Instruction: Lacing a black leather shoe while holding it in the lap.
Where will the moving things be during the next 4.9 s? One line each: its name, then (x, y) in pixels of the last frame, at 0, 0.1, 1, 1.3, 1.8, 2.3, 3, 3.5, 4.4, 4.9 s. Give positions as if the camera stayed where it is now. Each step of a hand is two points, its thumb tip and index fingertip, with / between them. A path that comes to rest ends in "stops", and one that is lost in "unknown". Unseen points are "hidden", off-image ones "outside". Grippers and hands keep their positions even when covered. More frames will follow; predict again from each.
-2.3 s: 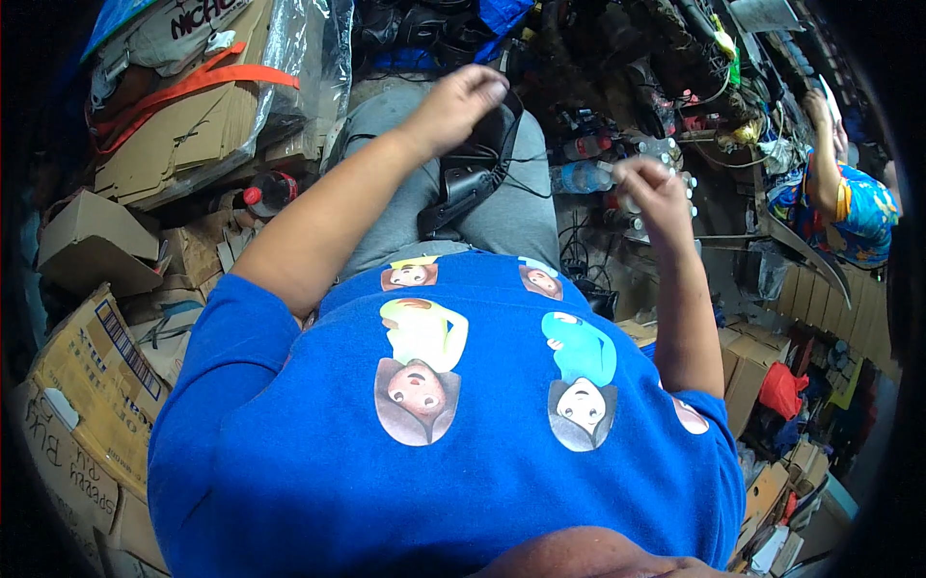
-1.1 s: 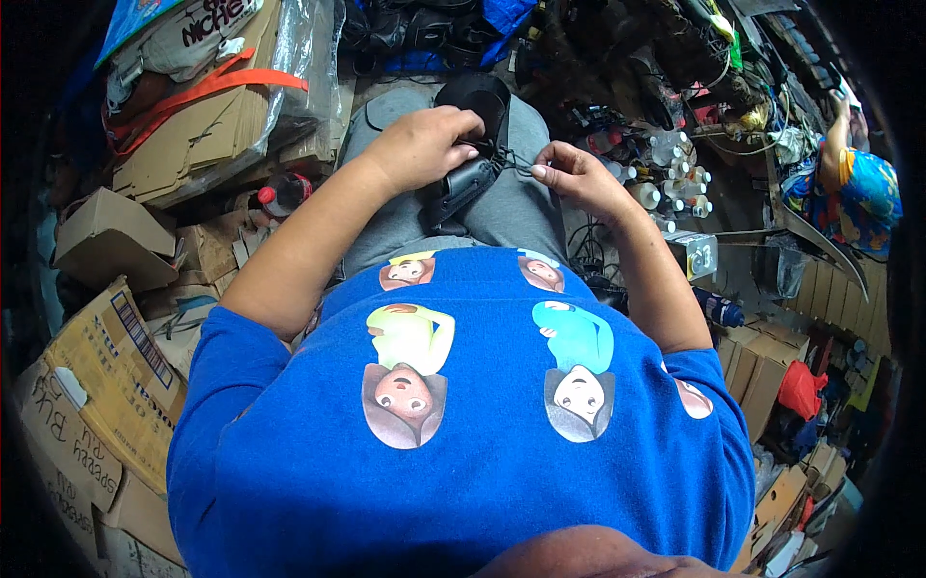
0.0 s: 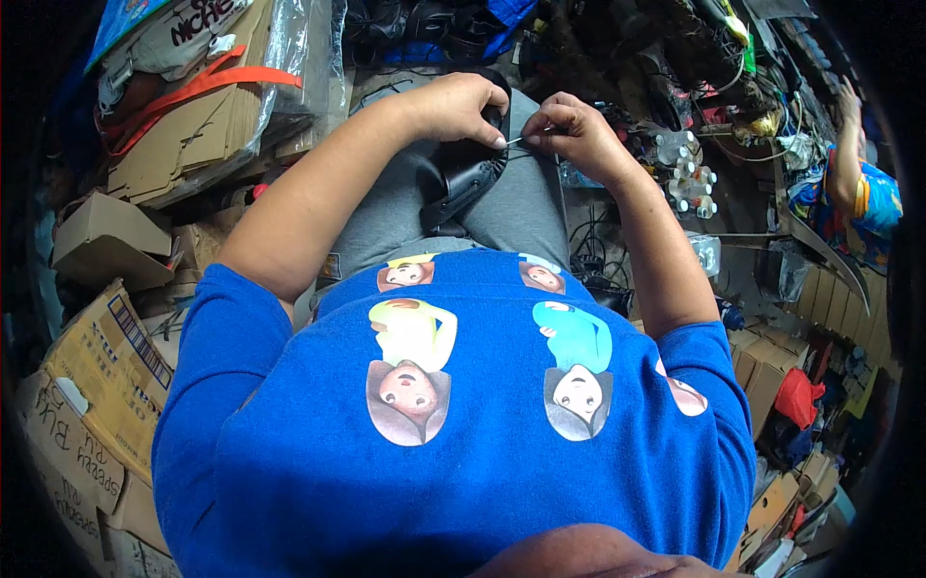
left hand: (499, 141)/(493, 113) (497, 148)/(491, 127) (478, 143)/(505, 127) (481, 125)/(494, 95) (488, 131)/(495, 107) (449, 135)/(460, 122) (363, 41)/(382, 65) (315, 120)/(318, 113) (483, 138)/(487, 114) (521, 133)/(516, 100)
right hand: (534, 142)/(527, 132) (529, 147)/(523, 137) (530, 155)/(511, 150) (526, 147)/(517, 141) (513, 144)/(510, 140) (534, 149)/(546, 142) (608, 96)/(586, 103) (603, 162)/(595, 151) (516, 145)/(533, 134) (543, 182)/(566, 199)

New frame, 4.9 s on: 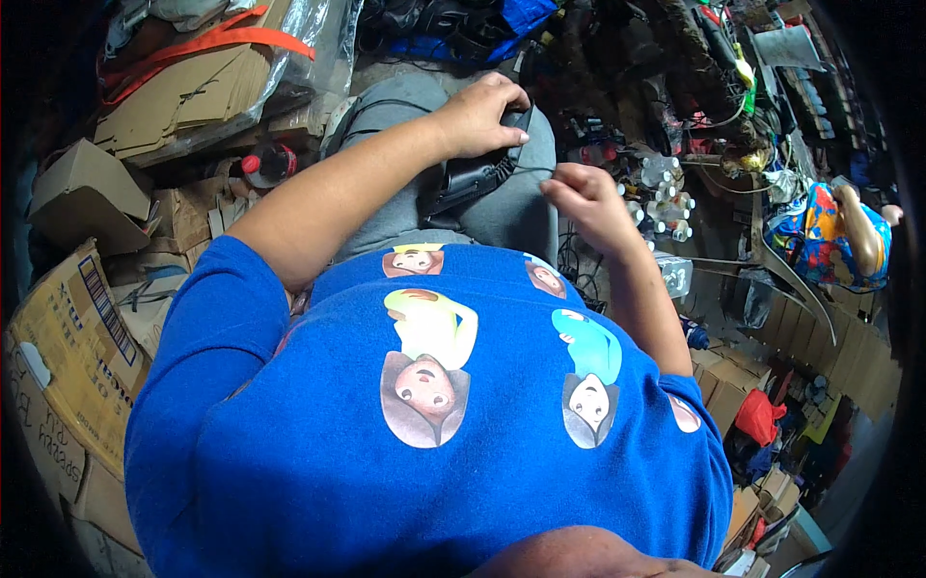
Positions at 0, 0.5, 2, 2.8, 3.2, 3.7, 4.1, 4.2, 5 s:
left hand: (522, 138)/(521, 106) (507, 135)/(517, 119) (497, 143)/(520, 131) (492, 145)/(524, 120) (494, 140)/(523, 112) (453, 150)/(466, 144) (465, 140)/(480, 139) stops
right hand: (542, 188)/(561, 206) (546, 181)/(532, 163) (533, 184)/(524, 166) (535, 168)/(522, 159) (527, 167)/(517, 156) (527, 185)/(512, 160) (545, 171)/(515, 151) (546, 169)/(515, 150) (525, 175)/(512, 150)

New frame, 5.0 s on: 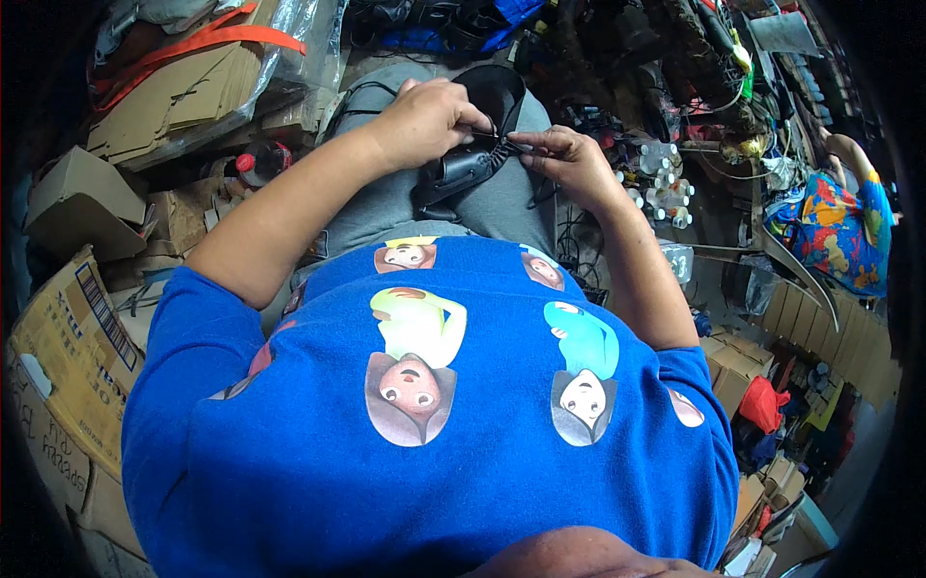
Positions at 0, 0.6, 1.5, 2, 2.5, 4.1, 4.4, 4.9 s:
left hand: (468, 134)/(484, 125) (483, 139)/(479, 129) (472, 132)/(474, 126) (334, 113)/(346, 107) (338, 125)/(334, 113) (488, 133)/(480, 109) (495, 125)/(485, 112) (485, 131)/(496, 121)
right hand: (524, 164)/(511, 139) (514, 148)/(517, 143) (551, 138)/(552, 125) (609, 159)/(605, 147) (584, 179)/(579, 157) (527, 132)/(521, 124) (520, 130)/(513, 120) (524, 146)/(511, 135)

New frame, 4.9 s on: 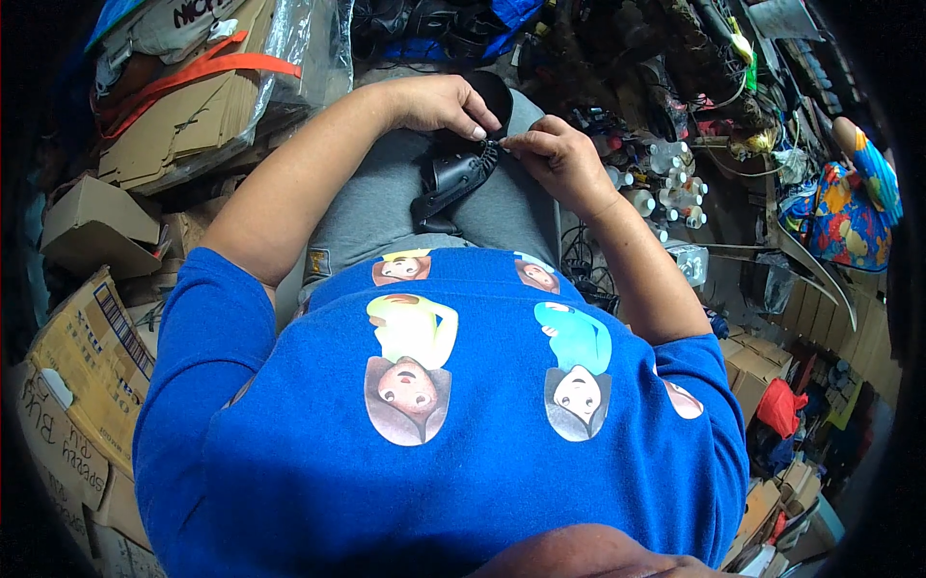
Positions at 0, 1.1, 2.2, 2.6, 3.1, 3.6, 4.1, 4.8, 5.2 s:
black leather shoe: (463, 158) (461, 159) (458, 143) (474, 126) (483, 133) (479, 157) (488, 143) (470, 158) (464, 151)
black shoelace: (493, 147) (488, 147) (485, 141) (488, 153) (482, 139) (470, 182) (504, 164) (501, 157) (498, 159)
left hand: (481, 142)/(493, 131) (474, 142)/(485, 126) (303, 95)/(315, 102) (467, 191)/(463, 145) (432, 146)/(461, 123) (434, 198)/(442, 172) (484, 201)/(459, 180) (509, 136)/(509, 99) (502, 136)/(500, 110)
right hand: (521, 155)/(506, 145) (504, 146)/(501, 144) (613, 157)/(605, 157) (490, 113)/(481, 56) (529, 131)/(545, 126) (503, 143)/(509, 130) (503, 123)/(524, 114) (515, 173)/(531, 174) (544, 169)/(530, 154)

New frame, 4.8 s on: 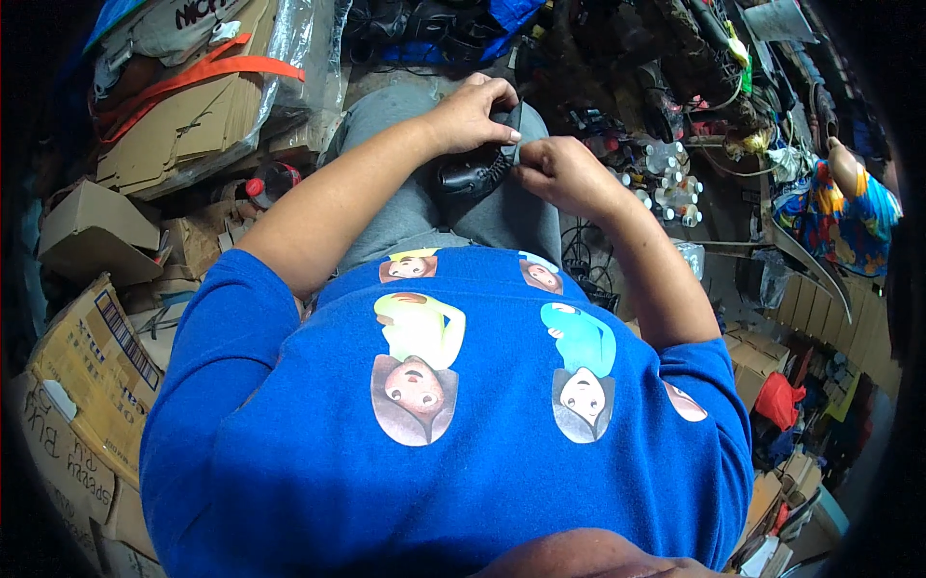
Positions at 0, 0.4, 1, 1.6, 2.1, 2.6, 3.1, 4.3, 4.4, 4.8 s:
left hand: (513, 141)/(513, 104) (506, 141)/(503, 115) (495, 139)/(504, 125) (489, 138)/(508, 128) (500, 138)/(511, 128) (493, 144)/(514, 124) (470, 120)/(496, 103) (455, 143)/(469, 141) stops
right hand: (520, 178)/(535, 178) (550, 173)/(536, 159) (540, 169)/(521, 155) (537, 169)/(520, 154) (532, 165)/(516, 151) (533, 162)/(517, 151) (520, 162)/(510, 149) (542, 161)/(511, 148) stops

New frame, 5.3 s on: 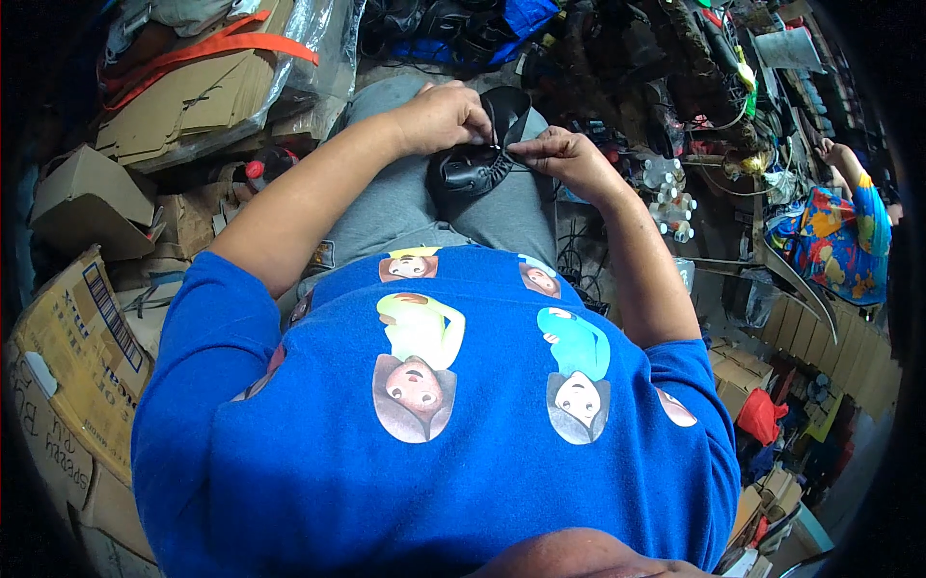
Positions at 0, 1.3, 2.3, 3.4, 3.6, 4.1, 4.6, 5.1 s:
right hand: (528, 166)/(511, 149) (530, 182)/(541, 173) (531, 155)/(521, 151) (728, 269)/(732, 260) (629, 205)/(631, 179) (534, 160)/(544, 171) (546, 152)/(535, 135) (528, 158)/(523, 147)

